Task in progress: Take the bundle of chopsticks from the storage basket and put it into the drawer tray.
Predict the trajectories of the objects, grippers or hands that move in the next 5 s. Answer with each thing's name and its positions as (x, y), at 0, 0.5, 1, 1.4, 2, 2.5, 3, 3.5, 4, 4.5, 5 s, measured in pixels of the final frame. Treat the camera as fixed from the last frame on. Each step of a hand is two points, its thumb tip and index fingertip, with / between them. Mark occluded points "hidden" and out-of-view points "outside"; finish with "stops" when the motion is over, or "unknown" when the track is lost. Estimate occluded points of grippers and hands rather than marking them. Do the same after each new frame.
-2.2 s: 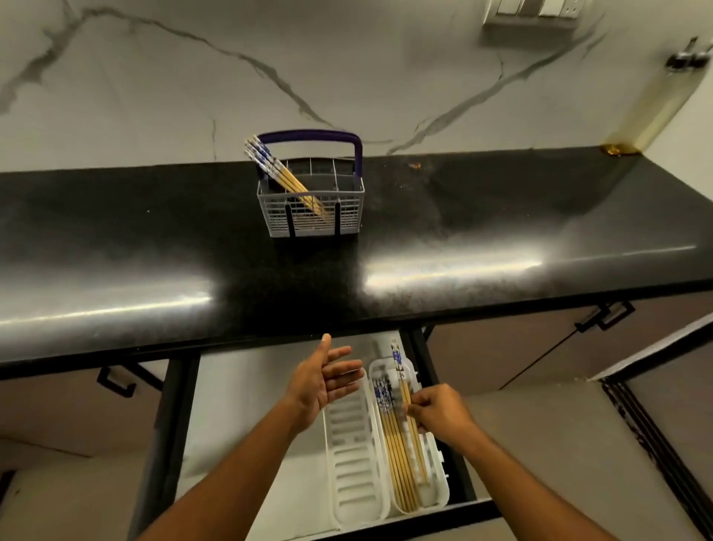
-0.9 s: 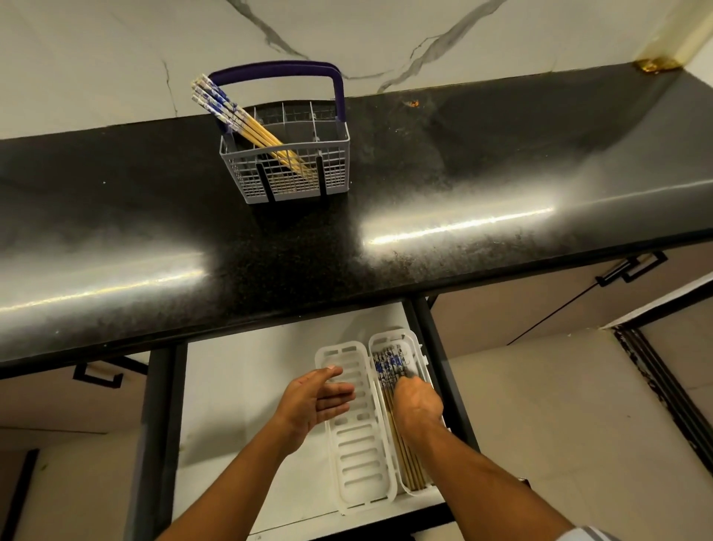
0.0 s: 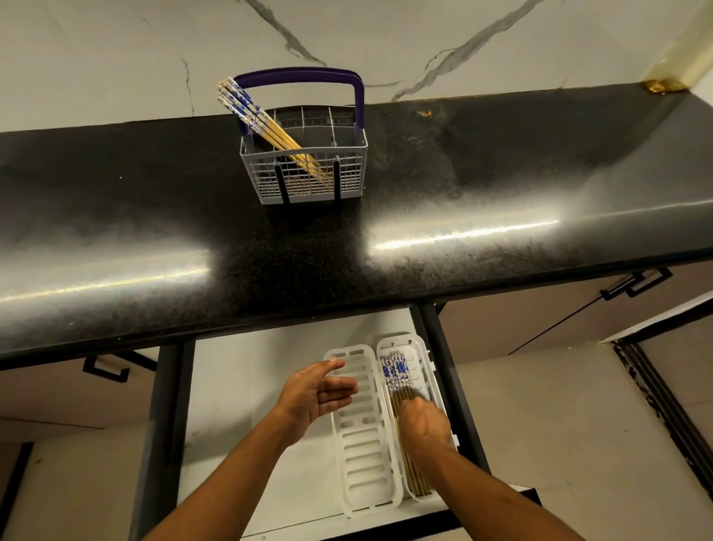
pair of wooden chopsticks with blue-white tops: hidden hidden hidden hidden (264, 117) outside outside (396, 227) (426, 417) (424, 421) (421, 420)
left hand: (335, 362)/(345, 365) (306, 242)/(320, 244) (250, 93)/(256, 107) (229, 96)/(206, 90) (211, 71)/(201, 60) outside outside (370, 129)/(374, 111) (382, 361)/(381, 359) (363, 372)/(367, 374) (363, 375)/(367, 377)
right hand: (411, 421)/(412, 420) (340, 285)/(347, 289) (276, 62)/(280, 55) (271, 85)/(274, 83) (292, 87)/(293, 77) outside outside (396, 238)/(395, 242) (424, 410)/(423, 417) (425, 408)/(420, 410) (418, 409)/(413, 413)

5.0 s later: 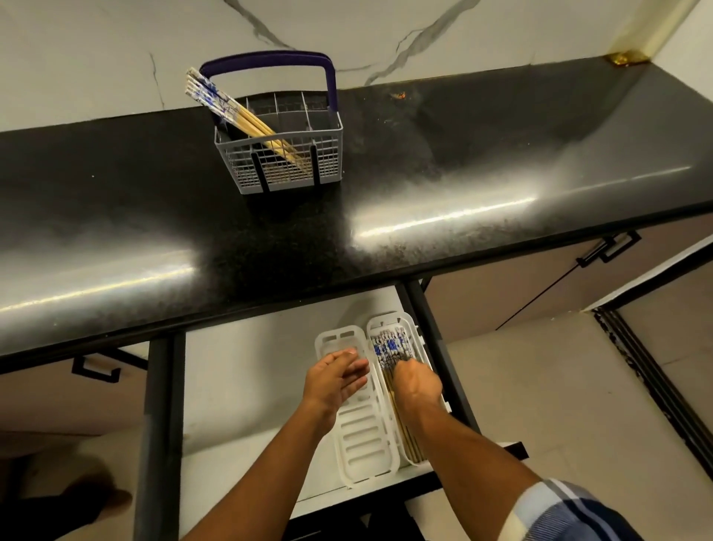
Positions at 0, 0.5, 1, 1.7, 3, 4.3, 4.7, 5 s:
pair of wooden chopsticks with blue-white tops: hidden hidden hidden hidden (188, 29) outside (313, 325) (338, 402)
left hand: (354, 352)/(358, 355) (348, 353)/(351, 354) (343, 344)/(347, 344) (247, 143)/(250, 137) outside outside (293, 237)/(298, 227) (318, 326)/(323, 318)
right hand: (410, 382)/(406, 387) (406, 394)/(405, 393) (399, 379)/(398, 365) (305, 157)/(309, 152) (256, 62)/(255, 41) (263, 63)/(259, 65) (316, 317)/(312, 319) (333, 382)/(328, 384)

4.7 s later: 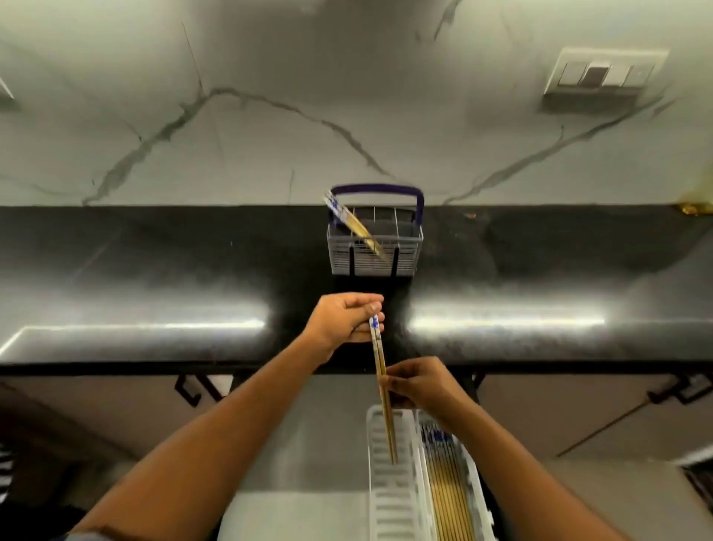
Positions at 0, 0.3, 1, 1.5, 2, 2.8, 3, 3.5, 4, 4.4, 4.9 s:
pair of wooden chopsticks with blue-white tops: (383, 388) (384, 463) (373, 478) stops
pair of wooden chopsticks with blue-white tops: hidden hidden hidden hidden hidden hidden hidden hidden (347, 151) (353, 96) (385, 92)
left hand: (377, 316)/(382, 309) (377, 395)/(382, 389) (353, 429)/(355, 426) (352, 425)/(353, 423) (354, 412)/(355, 411) (338, 200)/(334, 201) (329, 198)/(319, 203) (327, 196)/(332, 203) (327, 96)/(331, 104) outside outside
right hand: (382, 384)/(378, 386) (382, 453)/(377, 453) (380, 469)/(377, 469) (386, 470)/(381, 470) (381, 445)/(382, 452) (371, 199)/(380, 194) (364, 196)/(371, 188) (370, 208)/(376, 194) (353, 164)/(352, 155) (353, 114)/(347, 112) (379, 114)/(374, 110)

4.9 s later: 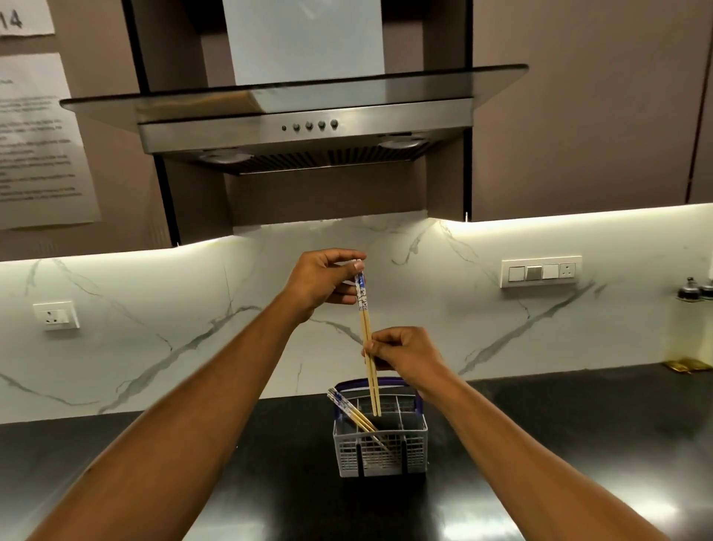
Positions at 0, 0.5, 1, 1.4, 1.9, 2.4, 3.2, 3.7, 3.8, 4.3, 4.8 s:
pair of wooden chopsticks with blue-white tops: (369, 339) outside outside outside outside outside outside hidden hidden hidden hidden
pair of wooden chopsticks with blue-white tops: hidden hidden hidden hidden hidden hidden hidden hidden hidden (359, 413) (372, 369)
left hand: (358, 267)/(365, 260) (390, 496)/(390, 483) outside outside outside outside outside (348, 411)/(346, 417) (343, 404)/(340, 412) (336, 398)/(338, 399) (358, 333)/(359, 335)
right hand: (367, 346)/(363, 344) outside outside outside outside outside outside (406, 438)/(402, 439) (405, 438)/(402, 440) (410, 441)/(406, 440) (392, 374)/(389, 363)

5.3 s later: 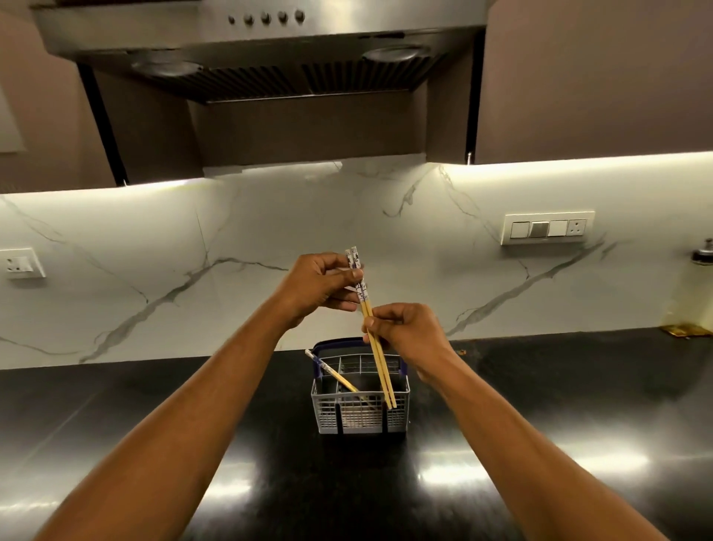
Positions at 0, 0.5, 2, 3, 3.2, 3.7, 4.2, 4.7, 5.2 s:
pair of wooden chopsticks with blue-white tops: (372, 329) (384, 398) outside outside outside outside hidden hidden hidden
left hand: (359, 277)/(361, 257) (378, 324)/(382, 294) outside outside outside outside (335, 406)/(343, 402) (306, 354)/(307, 364) (312, 346)/(317, 345)
right hand: (368, 323)/(365, 321) (384, 383)/(379, 383) outside outside outside outside (363, 424)/(368, 421) (357, 379)/(364, 367) (377, 379)/(381, 369)

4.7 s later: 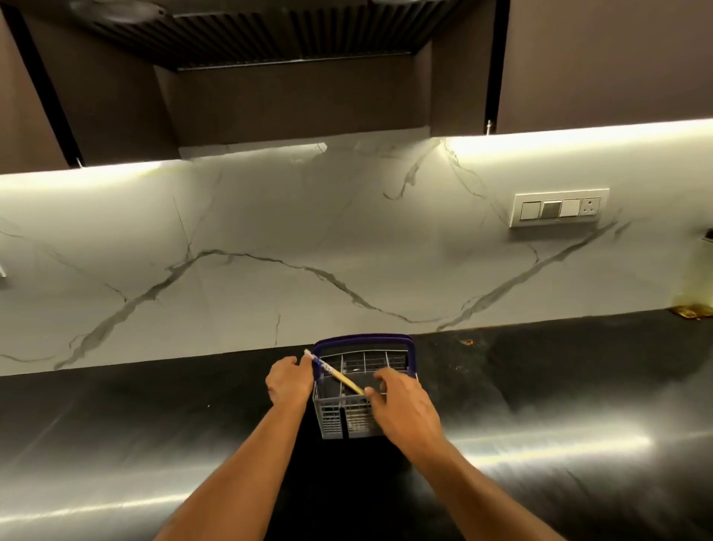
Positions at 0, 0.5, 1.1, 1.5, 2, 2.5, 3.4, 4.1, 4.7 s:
pair of wooden chopsticks with blue-white tops: (341, 378) (342, 377) (370, 282) (383, 271) (383, 309) (385, 357) outside outside outside
left hand: (305, 356)/(307, 367) (312, 347)/(317, 345) (354, 208)/(360, 202) (364, 176)/(376, 162) (378, 222)/(382, 186) (378, 284)/(383, 255) outside outside outside
right hand: (366, 385)/(373, 370) (388, 383)/(392, 371) (376, 296)/(372, 290) (378, 284)/(371, 283) (376, 316)/(366, 314) (381, 374)/(372, 375) outside outside outside

